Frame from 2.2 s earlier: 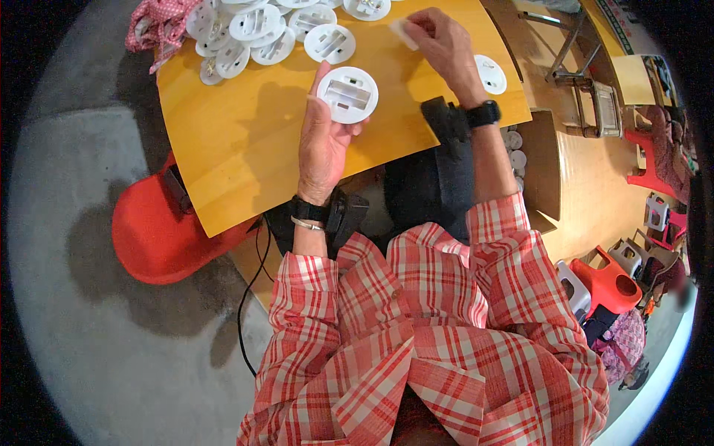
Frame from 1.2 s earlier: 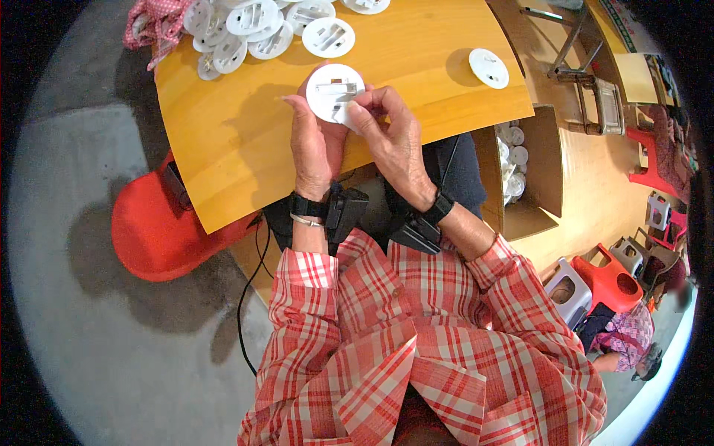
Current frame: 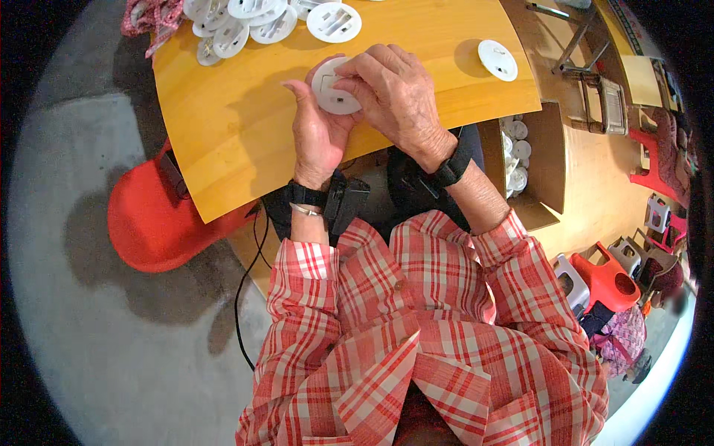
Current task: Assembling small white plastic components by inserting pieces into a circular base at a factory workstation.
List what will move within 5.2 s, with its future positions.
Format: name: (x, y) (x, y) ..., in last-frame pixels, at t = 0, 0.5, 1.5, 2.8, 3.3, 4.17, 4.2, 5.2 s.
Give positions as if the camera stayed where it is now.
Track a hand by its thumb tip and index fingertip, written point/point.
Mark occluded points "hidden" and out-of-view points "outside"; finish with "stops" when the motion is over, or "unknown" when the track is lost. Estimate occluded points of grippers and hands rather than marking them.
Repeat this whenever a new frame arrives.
small white battery cover: (338, 81) (343, 76) (359, 75) (341, 83) (339, 84) (342, 81) (343, 80) (350, 82)
left hand: (280, 82)/(333, 60) (298, 78)/(338, 63) (278, 84)/(332, 61) (279, 84)/(330, 63) (279, 86)/(333, 65) (321, 73)/(339, 65) (323, 72)/(339, 64) (339, 70)/(346, 68)
right hand: (347, 84)/(351, 72) (355, 81)/(358, 66) (375, 74)/(383, 69) (356, 85)/(361, 75) (364, 96)/(360, 81) (349, 79)/(364, 76) (349, 78)/(364, 76) (364, 84)/(377, 84)

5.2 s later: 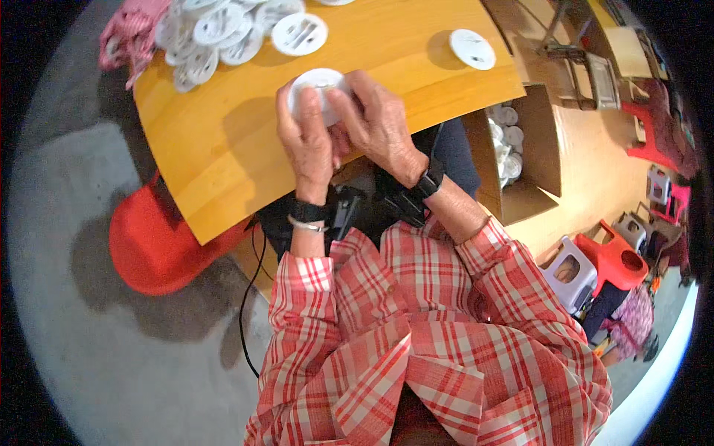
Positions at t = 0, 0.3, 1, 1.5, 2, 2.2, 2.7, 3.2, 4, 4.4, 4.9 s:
white round plastic base: (320, 96) (489, 99) (519, 151) hidden hidden hidden hidden hidden hidden hidden hidden
white round plastic base: (299, 35) (299, 35) (299, 35) (299, 35) (287, 83) (284, 95) (293, 98) (295, 97) (292, 98) (295, 94) (299, 98)
white round plastic base: hidden hidden hidden outside outside outside outside outside (287, 67) stops
small white battery cover: hidden hidden hidden hidden hidden hidden hidden outside outside (356, 57) (356, 57)
left hand: (306, 88)/(316, 82) (289, 97)/(310, 77) (324, 99)/(324, 87) (281, 102)/(294, 88) (277, 107)/(274, 83) (254, 120)/(274, 89) (254, 114)/(284, 80) (254, 113)/(283, 81) (252, 110)/(283, 78) (251, 107)/(292, 74) (252, 106)/(297, 76)
right hand: (334, 96)/(348, 93) (496, 108)/(496, 105) (523, 139)/(532, 142) (332, 75)/(330, 48) (311, 102)/(306, 82) (305, 118)/(298, 93) outside (345, 16)/outside outside (380, 57)/(386, 37) (363, 75)/(369, 45)

